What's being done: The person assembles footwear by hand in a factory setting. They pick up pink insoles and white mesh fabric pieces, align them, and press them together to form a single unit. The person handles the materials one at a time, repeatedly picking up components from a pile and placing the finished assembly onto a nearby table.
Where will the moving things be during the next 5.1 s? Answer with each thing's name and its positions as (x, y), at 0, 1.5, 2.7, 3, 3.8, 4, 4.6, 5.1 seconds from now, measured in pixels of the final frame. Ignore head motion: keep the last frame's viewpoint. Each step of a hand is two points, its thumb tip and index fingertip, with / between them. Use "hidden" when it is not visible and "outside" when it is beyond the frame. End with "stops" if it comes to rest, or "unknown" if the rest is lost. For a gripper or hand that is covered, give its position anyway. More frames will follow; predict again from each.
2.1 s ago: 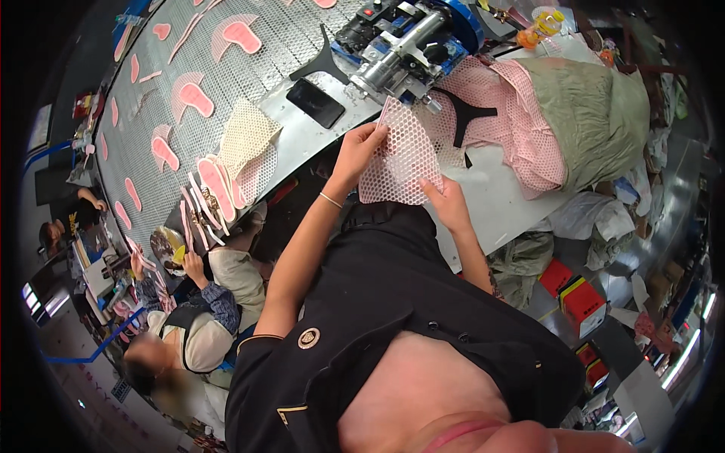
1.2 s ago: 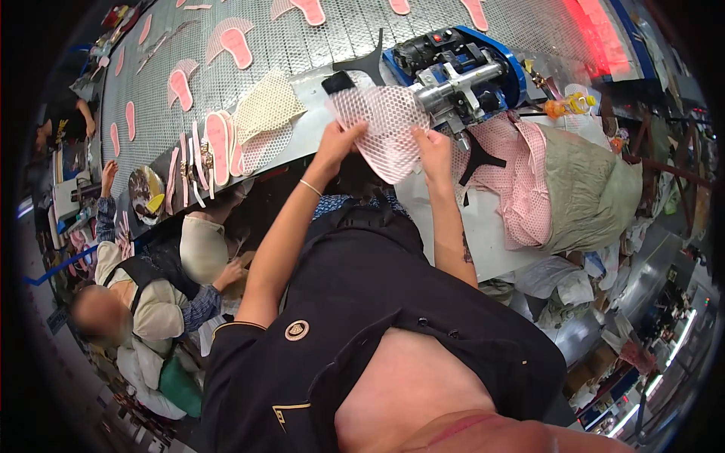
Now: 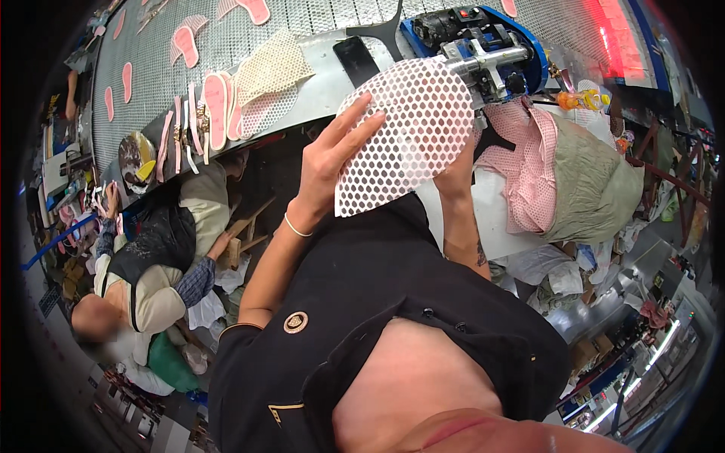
pink mesh piece: (406, 134) (268, 16) (162, 38) stops
pink insole: (127, 82) (127, 82) (140, 75) (159, 55) (177, 39) stops
cream mesh piece: hidden hidden hidden hidden (451, 133) (451, 133) (507, 156) (492, 188)
left hand: (373, 146)/(384, 115) (191, 73)/(187, 65) (153, 78)/(137, 95) (170, 59)/(151, 79) (330, 109)/(319, 77) (340, 136)/(335, 103) (387, 150)/(399, 125) (404, 171)/(423, 161)
right hand: (414, 137)/(424, 103) outside (177, 59)/(173, 70) (223, 62)/(225, 71) (451, 165)/(477, 159) (453, 158)/(469, 153) (498, 182)/(497, 184) (484, 203)/(478, 202)

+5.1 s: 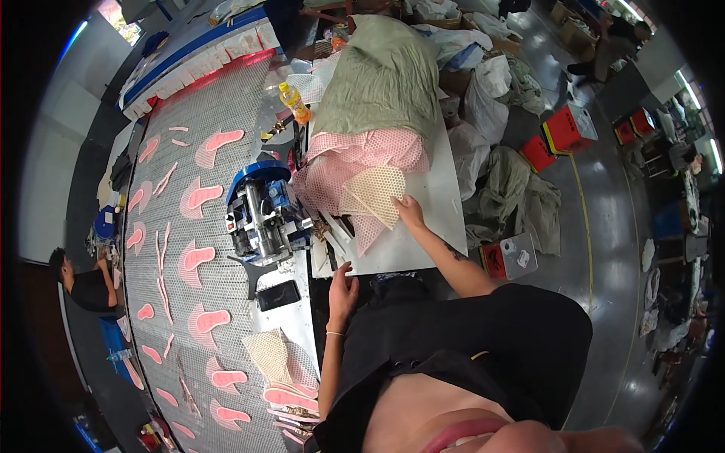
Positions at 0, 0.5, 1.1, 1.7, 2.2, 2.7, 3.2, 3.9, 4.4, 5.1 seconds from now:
cream mesh piece: (379, 193) (334, 200) (348, 283) (336, 290) (373, 224) (292, 289) (393, 254) (380, 208) (406, 171) (386, 247)
cream mesh piece: (267, 353) (267, 353) (267, 353) (267, 353) (267, 353) (267, 358) (273, 349) (349, 273) (333, 198) (366, 251)
left hand: (353, 282)/(346, 266) (323, 258)/(347, 245) (273, 279)/(314, 258) (321, 280)/(329, 276) (324, 288)/(326, 279) (280, 352)/(277, 349) (270, 356)/(251, 359) (338, 283)/(326, 269) (340, 210)/(330, 204) (371, 239)/(375, 230)
right hand: (396, 199)/(397, 202) (369, 229)/(368, 221) (394, 254)/(391, 263) (362, 273)/(356, 269) (409, 217)/(402, 207) (324, 258)/(310, 251) (413, 254)/(411, 250) (384, 202)/(398, 198) (423, 178)/(428, 168) (396, 247)/(397, 234)

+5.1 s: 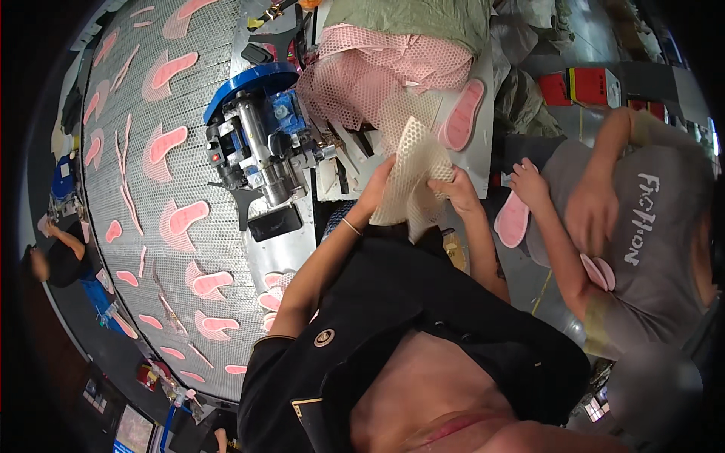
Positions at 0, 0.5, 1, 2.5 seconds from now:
cream mesh piece: (421, 181) (431, 144) (424, 153) hidden
cream mesh piece: (397, 181) (424, 148) (416, 147) hidden
cream mesh piece: (404, 114) (402, 112) (421, 136) hidden
left hand: (407, 170)/(409, 156) (388, 130)/(382, 131) (398, 151)/(384, 150) (414, 164)/(412, 150)
right hand: (432, 182)/(431, 163) (451, 158)/(452, 145) (432, 130)/(417, 114) (487, 143)/(501, 145)

